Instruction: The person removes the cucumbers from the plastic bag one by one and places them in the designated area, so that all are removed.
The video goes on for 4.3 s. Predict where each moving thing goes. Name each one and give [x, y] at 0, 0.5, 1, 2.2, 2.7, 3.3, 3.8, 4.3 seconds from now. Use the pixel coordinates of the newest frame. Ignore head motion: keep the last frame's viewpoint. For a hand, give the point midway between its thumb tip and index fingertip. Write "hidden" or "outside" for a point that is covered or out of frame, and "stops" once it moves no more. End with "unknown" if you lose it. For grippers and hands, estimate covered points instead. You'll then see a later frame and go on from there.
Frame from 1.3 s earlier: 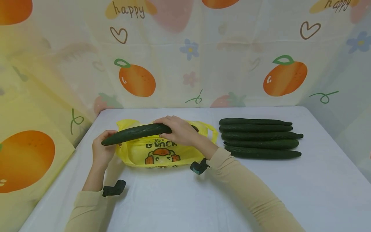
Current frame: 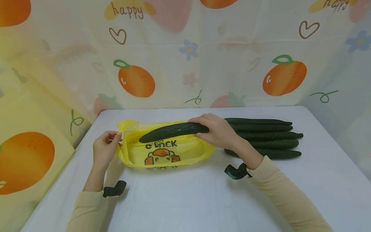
dark green cucumber: [176, 130] [197, 130] [217, 135] [256, 159] [261, 159] [262, 161] [262, 162] hidden
right hand: [189, 129] [210, 130] [229, 136] [265, 158] [270, 160] [272, 160] [272, 163] unknown

